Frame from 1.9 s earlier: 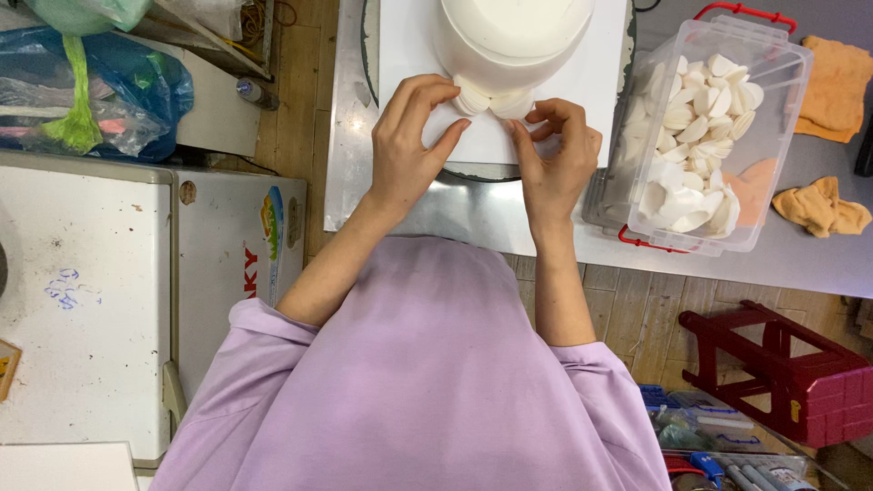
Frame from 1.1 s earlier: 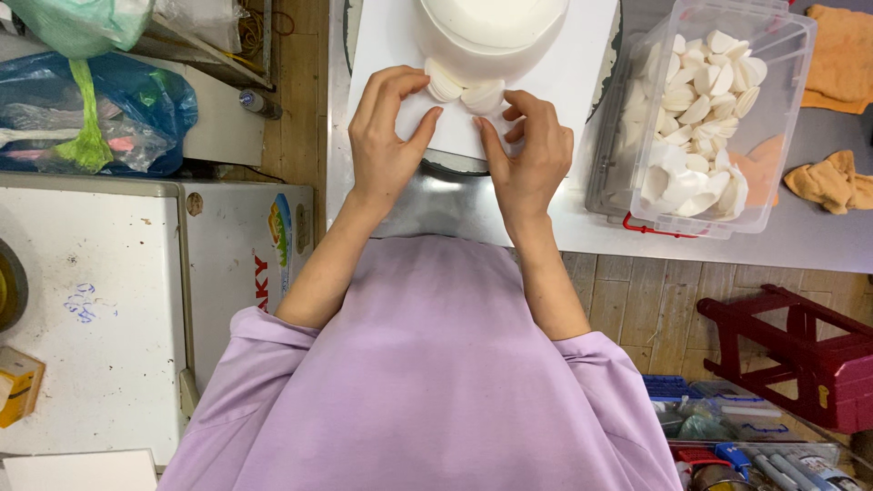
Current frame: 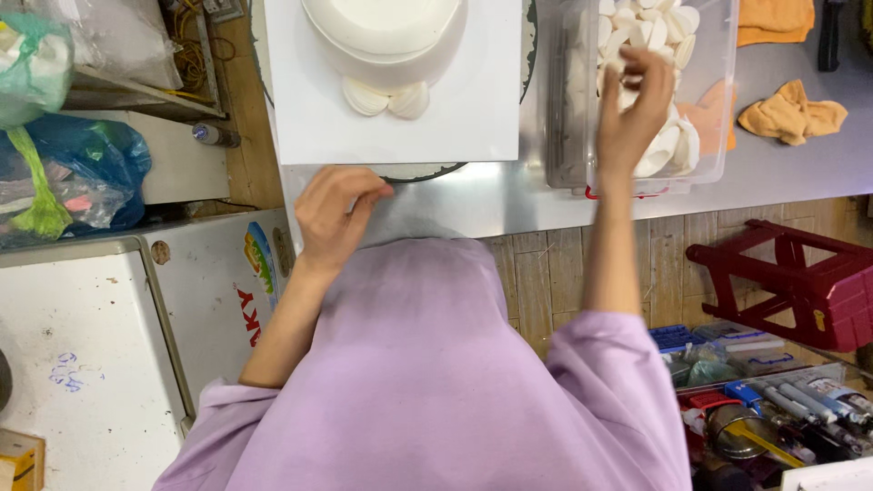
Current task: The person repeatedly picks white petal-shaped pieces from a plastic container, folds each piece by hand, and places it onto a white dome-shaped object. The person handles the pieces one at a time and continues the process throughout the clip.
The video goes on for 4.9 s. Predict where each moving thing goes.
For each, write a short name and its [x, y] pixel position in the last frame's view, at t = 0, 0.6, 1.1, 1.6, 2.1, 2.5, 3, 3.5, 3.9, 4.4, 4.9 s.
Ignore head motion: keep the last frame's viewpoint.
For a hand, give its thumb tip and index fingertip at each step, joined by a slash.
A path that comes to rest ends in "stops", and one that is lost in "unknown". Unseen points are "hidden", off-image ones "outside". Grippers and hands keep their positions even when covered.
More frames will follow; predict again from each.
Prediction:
white layered petal piece: hidden hidden [529, 171] [435, 192] [452, 194] [435, 204] [443, 200] [437, 199] [429, 201] [438, 203] [424, 197]
left hand: [384, 183]/[375, 182] [406, 200]/[404, 191] [479, 219]/[473, 169] [430, 221]/[429, 172] [431, 214]/[429, 187] [420, 209]/[412, 197] [438, 226]/[431, 187] [421, 207]/[423, 180] [420, 213]/[419, 171] [438, 230]/[431, 187] [413, 201]/[406, 171]
right hand: [608, 64]/[620, 53] [627, 51]/[638, 41] [527, 192]/[590, 111] [442, 216]/[456, 179] [453, 214]/[471, 175] [456, 208]/[456, 194] [449, 216]/[466, 190] [445, 213]/[455, 187] [451, 208]/[452, 194] [448, 221]/[453, 183] [448, 205]/[445, 183]

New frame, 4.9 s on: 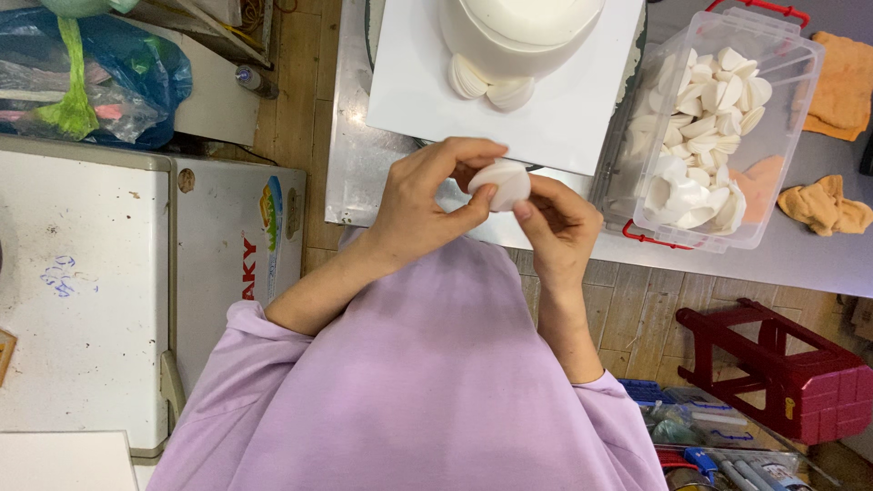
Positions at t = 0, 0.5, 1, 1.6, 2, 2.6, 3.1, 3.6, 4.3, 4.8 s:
white layered petal piece: [501, 185] [519, 184] [515, 196] [516, 188] [479, 189] [501, 201] [496, 180] [467, 141] [467, 134] [466, 96]
left hand: [494, 186]/[501, 155] [510, 203]/[535, 176] [503, 224]/[515, 177] [500, 211]/[525, 178] [494, 188]/[515, 158] [496, 244]/[512, 174] [494, 212]/[506, 154] [469, 159]/[471, 119] [476, 150]/[461, 117] [475, 110]/[452, 80]
right hand: [517, 200]/[517, 178] [494, 208]/[517, 167] [507, 215]/[513, 178] [498, 212]/[521, 167] [492, 211]/[510, 150] [510, 221]/[541, 130] [504, 201]/[528, 137] [493, 188]/[511, 140] [484, 152]/[485, 129] [506, 152]/[507, 137]

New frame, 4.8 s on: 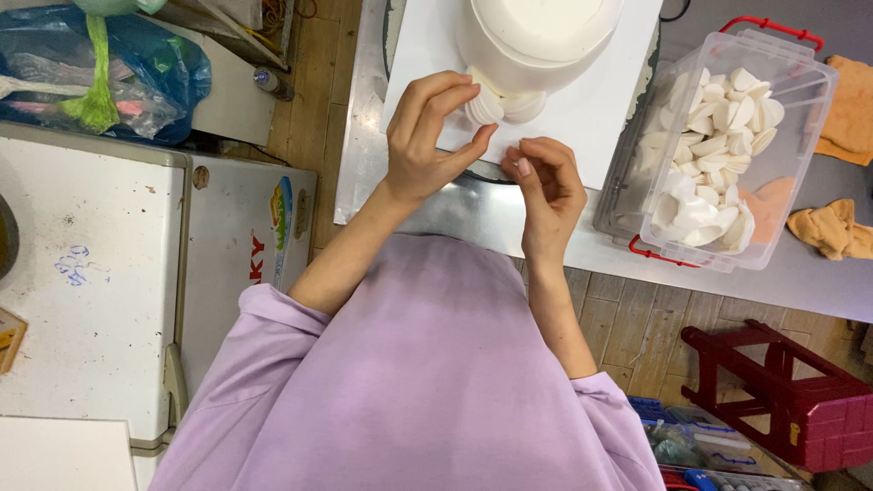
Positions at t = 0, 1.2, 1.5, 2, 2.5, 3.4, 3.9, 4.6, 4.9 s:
white layered petal piece: [483, 105] [488, 96] [487, 95] [485, 95] [486, 91] [509, 93] stops
left hand: [491, 118]/[471, 89] [482, 122]/[462, 80] [489, 116]/[468, 78] [485, 116]/[465, 76] [492, 115]/[466, 75] [470, 113]/[456, 108] [484, 113]/[471, 110] [506, 115]/[470, 124] [510, 189]/[475, 191]
right hand: [520, 161]/[521, 147] [532, 148]/[537, 138] [528, 146]/[532, 137] [530, 145]/[533, 136] [531, 144]/[533, 135] [577, 111]/[579, 107] [569, 117]/[575, 120] [746, 169]/[748, 168] [719, 149]/[739, 140]

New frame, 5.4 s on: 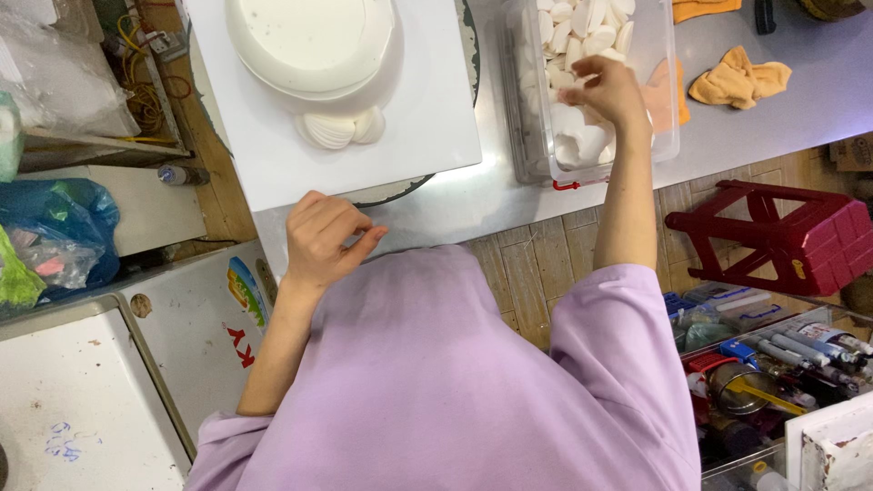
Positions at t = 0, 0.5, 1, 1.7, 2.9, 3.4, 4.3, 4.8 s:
white layered petal piece: hidden hidden hidden [446, 206] [416, 243] [413, 249] [405, 256] [405, 251]
left hand: [388, 223]/[363, 234] [393, 232]/[371, 239] [402, 236]/[379, 244] [441, 232]/[432, 186] [412, 281]/[391, 252] [392, 266]/[384, 254] [385, 264]/[391, 258] [403, 279]/[389, 243]
right hand: [561, 95]/[573, 65] [553, 80]/[579, 50] [558, 52]/[577, 51] [436, 235]/[463, 201] [418, 262]/[424, 238] [419, 264]/[424, 241] [431, 256]/[425, 255] [417, 275]/[421, 248]

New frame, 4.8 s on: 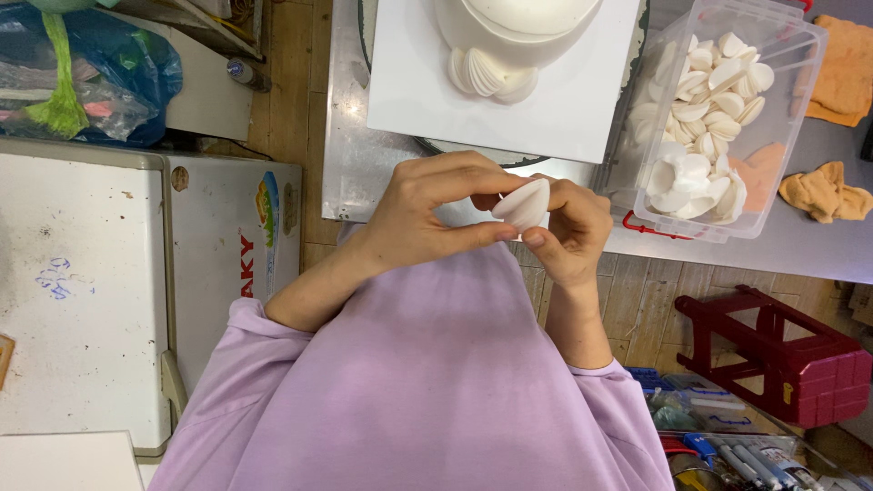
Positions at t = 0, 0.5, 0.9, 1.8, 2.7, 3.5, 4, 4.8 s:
white layered petal piece: [524, 205] [508, 198] [516, 198] [506, 213] [514, 198] [518, 194] [496, 196] [531, 192]
left hand: [518, 229]/[523, 188] [504, 197]/[523, 149] [511, 239]/[516, 174] [495, 211]/[509, 173] [511, 229]/[511, 176] [512, 220]/[518, 179] [493, 195]/[504, 158] [521, 237]/[529, 205]
right hand: [525, 232]/[525, 212] [513, 205]/[515, 209] [526, 228]/[521, 212] [526, 214]/[517, 218] [525, 218]/[523, 205] [520, 209]/[524, 193] [505, 201]/[504, 201] [510, 217]/[525, 209]

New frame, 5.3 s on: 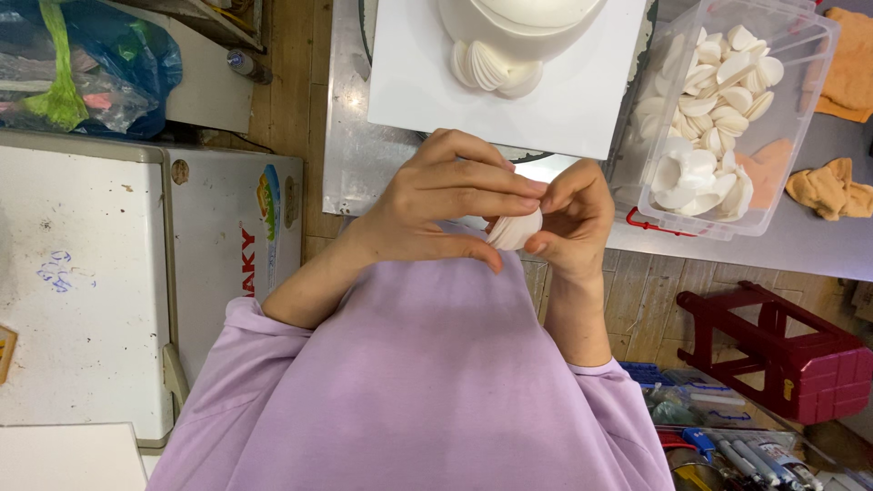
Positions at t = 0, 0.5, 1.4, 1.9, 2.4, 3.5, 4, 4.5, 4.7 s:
white layered petal piece: [514, 228] [510, 208] [505, 224] [496, 207] [504, 200] [501, 210] [538, 95] [529, 65] [526, 65]
left hand: [498, 278]/[529, 212] [502, 230]/[512, 181] [482, 253]/[507, 194] [490, 248]/[512, 189] [498, 242]/[507, 191] [482, 244]/[486, 199] [473, 183]/[475, 149] [476, 182]/[478, 154] [476, 183]/[478, 155]
right hand: [537, 245]/[557, 201] [502, 225]/[545, 186] [530, 243]/[538, 189] [521, 224]/[541, 179] [513, 220]/[544, 166] [485, 238]/[527, 189] [511, 110]/[566, 92] [507, 77]/[544, 69] [503, 75]/[541, 67]

